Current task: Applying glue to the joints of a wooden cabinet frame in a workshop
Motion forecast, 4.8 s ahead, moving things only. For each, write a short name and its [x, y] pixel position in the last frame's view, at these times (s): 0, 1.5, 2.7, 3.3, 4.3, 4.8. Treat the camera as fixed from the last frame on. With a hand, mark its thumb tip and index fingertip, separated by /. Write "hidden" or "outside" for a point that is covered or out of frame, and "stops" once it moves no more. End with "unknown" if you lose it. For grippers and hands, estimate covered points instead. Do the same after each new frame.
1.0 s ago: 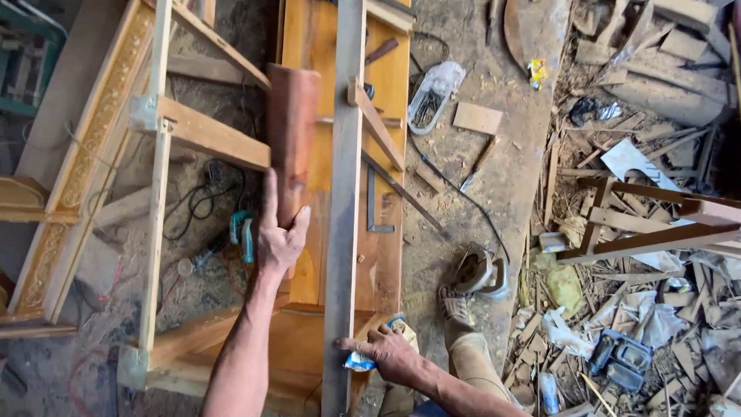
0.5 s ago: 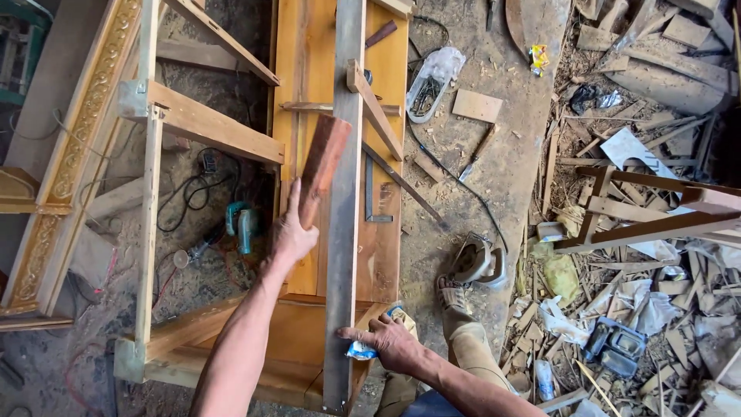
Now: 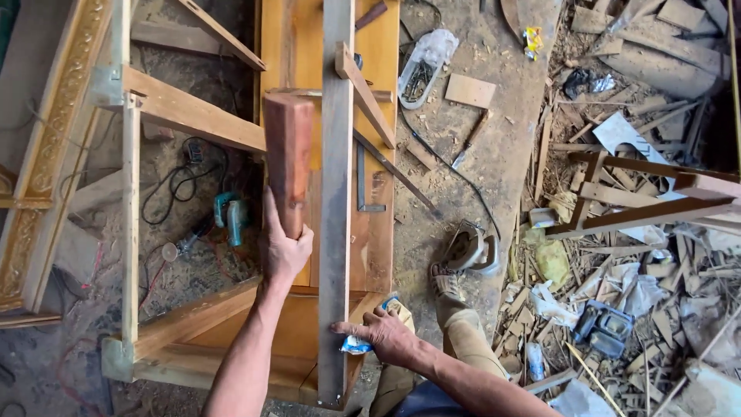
reddish wooden mallet: [288, 164] [273, 411] [267, 384] [266, 385] [261, 391] [301, 381]
blue and yellow glue pouch: [373, 330] [376, 348] [349, 416] [364, 416] outside outside
left hand: [304, 230]/[275, 186] outside outside/[258, 408] outside/[259, 408] outside/[259, 405] outside/[286, 391]
right hand: [379, 331]/[334, 325] [386, 355]/[347, 326] outside/[322, 391] [379, 415]/[342, 382] outside/[345, 399] outside/[348, 406]

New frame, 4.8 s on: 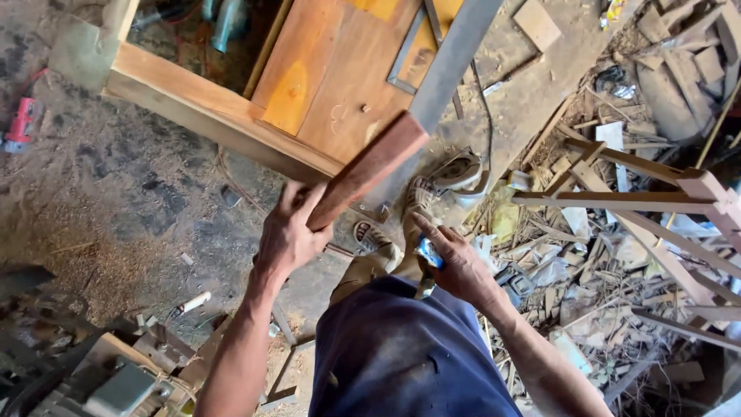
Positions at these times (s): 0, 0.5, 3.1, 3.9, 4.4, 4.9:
reddish wooden mallet: [368, 169] [343, 185] [110, 252] hidden hidden outside
blue and yellow glue pouch: [428, 257] [439, 251] [280, 94] outside outside outside
left hand: [325, 226]/[326, 184] [368, 242]/[400, 243] [135, 277]/[105, 278] unknown
right hand: [421, 260]/[412, 213] [445, 253]/[442, 213] [293, 91]/[306, 47] outside outside outside

